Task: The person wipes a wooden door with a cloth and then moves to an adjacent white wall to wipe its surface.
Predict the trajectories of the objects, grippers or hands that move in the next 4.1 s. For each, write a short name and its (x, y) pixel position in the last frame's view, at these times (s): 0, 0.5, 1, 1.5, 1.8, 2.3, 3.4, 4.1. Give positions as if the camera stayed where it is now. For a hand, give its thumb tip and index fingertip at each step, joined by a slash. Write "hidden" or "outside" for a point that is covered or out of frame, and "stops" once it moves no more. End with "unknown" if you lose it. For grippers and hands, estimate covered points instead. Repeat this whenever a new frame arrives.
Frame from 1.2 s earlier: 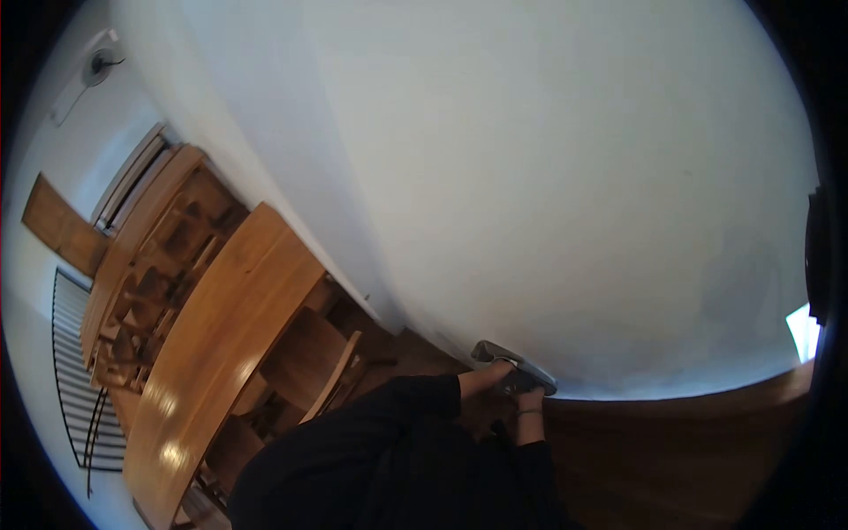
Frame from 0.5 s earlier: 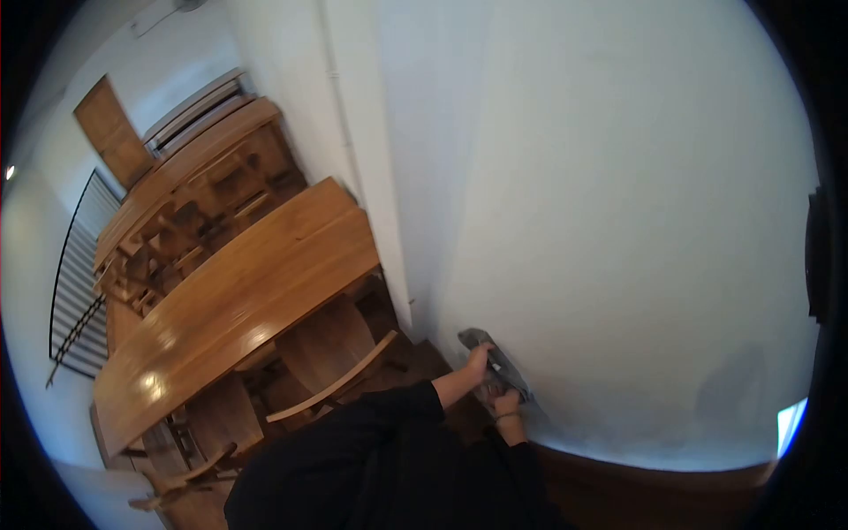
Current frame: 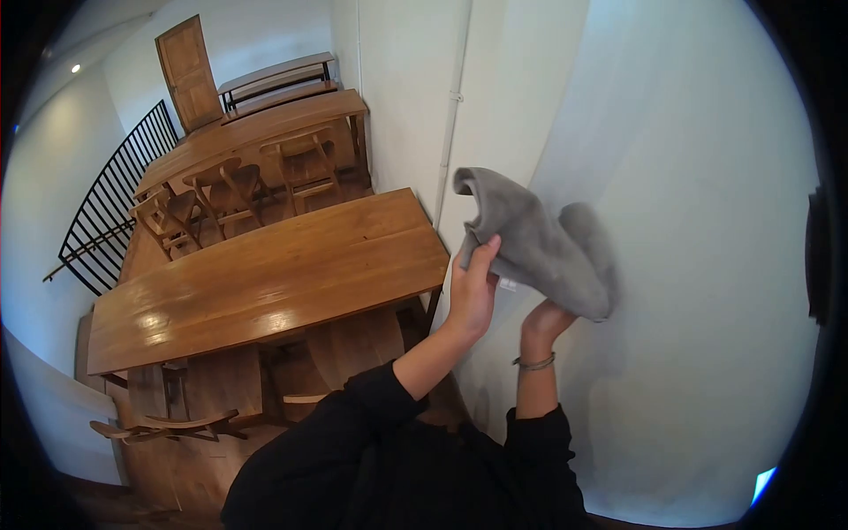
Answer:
gray cloth: (537, 244) (510, 220) (534, 65) (539, 72) (542, 26) (535, 61) (493, 208) (484, 294)
left hand: (490, 237)/(498, 219) (497, 232)/(500, 213) (523, 19)/outside (534, 29)/(520, 1) outside (525, 57)/(519, 53) (466, 216)/(468, 212) (475, 301)/(474, 296)
right hand: (570, 279)/(577, 261) (522, 225)/(567, 208) (523, 122)/(568, 80) (555, 66)/(554, 23) outside (553, 43)/outside (444, 187)/(443, 184) (447, 288)/(446, 282)

